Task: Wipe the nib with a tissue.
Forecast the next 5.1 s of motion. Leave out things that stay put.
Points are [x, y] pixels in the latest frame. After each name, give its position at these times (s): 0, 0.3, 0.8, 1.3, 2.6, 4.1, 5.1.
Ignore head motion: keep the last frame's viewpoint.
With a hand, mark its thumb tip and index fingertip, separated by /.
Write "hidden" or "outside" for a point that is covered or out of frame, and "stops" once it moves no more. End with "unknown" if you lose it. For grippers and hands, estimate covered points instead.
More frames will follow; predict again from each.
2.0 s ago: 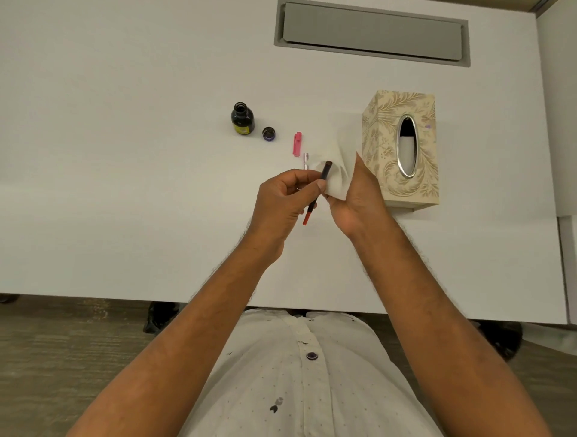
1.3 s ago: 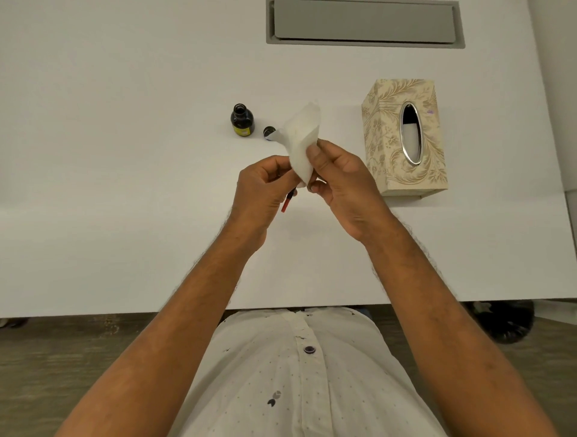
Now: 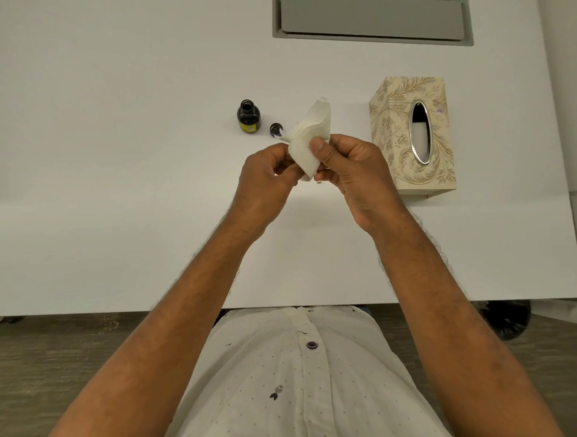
white tissue: [308, 137] [315, 131] [343, 131] [324, 140] [310, 143] [345, 120] [274, 186]
fountain pen nib section with red-tipped ink converter: hidden hidden [305, 157] [311, 159] [306, 172] [279, 160] [268, 145]
left hand: [305, 159]/[307, 159] [308, 158]/[311, 154] [301, 164]/[305, 157] [306, 164]/[309, 158] [299, 175]/[305, 171] [278, 156]/[286, 155] [269, 138]/[280, 136]
right hand: [316, 145]/[309, 146] [320, 142]/[312, 140] [349, 133]/[345, 133] [337, 146]/[325, 139] [315, 155]/[309, 154] [348, 130]/[343, 124] [288, 188]/[281, 174]

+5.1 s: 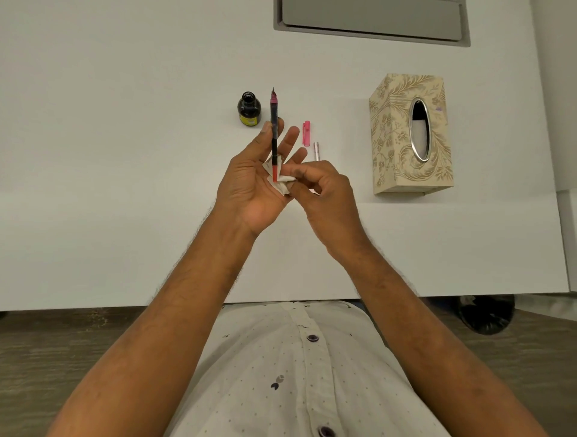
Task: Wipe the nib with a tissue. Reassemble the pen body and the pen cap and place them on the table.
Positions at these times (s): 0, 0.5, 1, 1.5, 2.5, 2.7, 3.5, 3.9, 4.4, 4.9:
white tissue: [279, 178] [274, 178] [277, 180] [279, 178] [277, 183] [268, 183] [266, 190] [262, 194] [267, 202] [277, 204]
fountain pen nib section with red-tipped ink converter: [274, 137] [270, 137] [273, 148] [281, 151] [291, 156] [284, 151] [282, 155] [276, 159] [276, 152] [289, 157]
translucent pink-silver pen barrel: [317, 153] [317, 153] [317, 153] [317, 153] [320, 136] [322, 130] [332, 206] [282, 218] [235, 218] [285, 215]
left hand: [275, 130]/[287, 128] [272, 132]/[282, 130] [270, 139]/[283, 141] [279, 143]/[292, 142] [288, 144]/[292, 151] [279, 143]/[283, 146] [276, 148]/[279, 152] [272, 153]/[275, 156] [282, 162]/[284, 162] [300, 165]/[303, 169]
right hand: [292, 181]/[285, 167] [286, 182]/[291, 176] [301, 178]/[294, 174] [330, 165]/[323, 162] [322, 156]/[326, 162] [331, 158]/[333, 157] [327, 198]/[331, 192] [314, 197]/[318, 191] [305, 195]/[314, 191] [322, 189]/[317, 190]

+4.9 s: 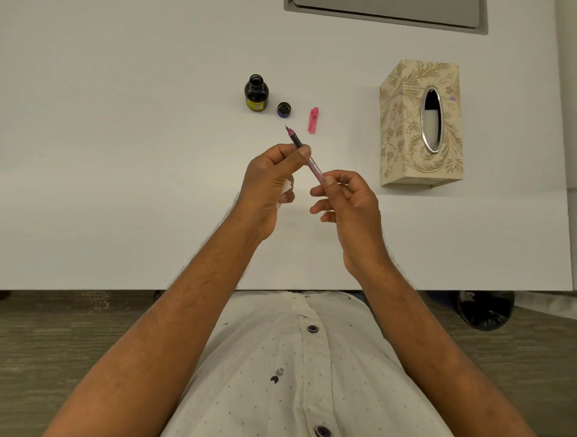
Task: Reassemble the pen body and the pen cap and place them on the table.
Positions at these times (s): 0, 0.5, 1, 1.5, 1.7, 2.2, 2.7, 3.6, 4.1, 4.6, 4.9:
white tissue: [283, 191] [291, 194] [292, 193] [283, 195] [282, 194] [278, 195] [281, 198] [290, 191] [299, 184] [296, 179] [295, 176]
fountain pen nib section with red-tipped ink converter: [298, 142] [301, 147] [303, 147] [292, 146] [292, 145] [287, 146] [292, 149] [306, 143] [315, 138] [313, 135] [313, 133]
translucent pink-silver pen barrel: [318, 175] [328, 179] [329, 183] [321, 177] [322, 181] [314, 179] [316, 185] [322, 180] [331, 169] [327, 164] [326, 162]
left hand: [308, 151]/[311, 156] [312, 156]/[313, 159] [312, 157]/[314, 161] [302, 157]/[303, 160] [301, 157]/[303, 160] [296, 158]/[298, 160] [301, 159]/[302, 162] [309, 156]/[317, 153] [321, 150]/[324, 150] [319, 146]/[324, 146] [317, 144]/[324, 143]
right hand: [330, 177]/[324, 178] [325, 192]/[333, 186] [342, 179]/[321, 191] [338, 184]/[323, 193] [342, 180]/[318, 203] [321, 191]/[321, 193] [328, 179]/[310, 199] [335, 176]/[315, 196] [325, 171]/[333, 171] [333, 167]/[330, 173] [332, 164]/[330, 171]

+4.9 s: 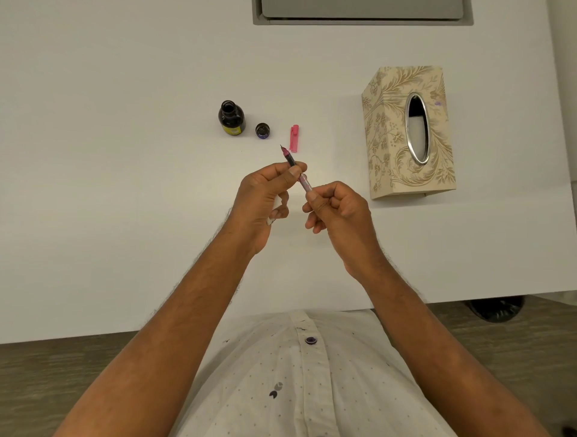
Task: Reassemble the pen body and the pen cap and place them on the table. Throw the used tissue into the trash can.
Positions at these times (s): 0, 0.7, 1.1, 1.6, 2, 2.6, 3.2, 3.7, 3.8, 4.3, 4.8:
white tissue: [275, 208] [276, 188] [272, 185] [271, 190] [271, 190] [271, 189] [270, 190] [250, 211] [241, 226] [206, 360] outside
fountain pen nib section with red-tipped ink converter: [290, 160] [307, 147] stops
translucent pink-silver pen barrel: [307, 187] [309, 172] stops
left hand: [295, 173]/[302, 170] [288, 159]/[289, 154] [282, 160]/[285, 155] [279, 163]/[282, 158] [279, 165]/[282, 159] [280, 163]/[284, 158] [278, 162]/[283, 159] [250, 182]/[263, 179] [239, 200]/[251, 191] [194, 351]/[200, 325] outside/[149, 435]
right hand: [312, 193]/[311, 199] [308, 171]/[314, 169] [309, 165]/[318, 164] [306, 169]/[317, 166] [303, 168]/[318, 167] [301, 171]/[319, 164] [302, 171]/[321, 161] [298, 187]/[311, 174] [292, 196]/[303, 183] [243, 285]/[244, 264] [172, 407]/[162, 389]

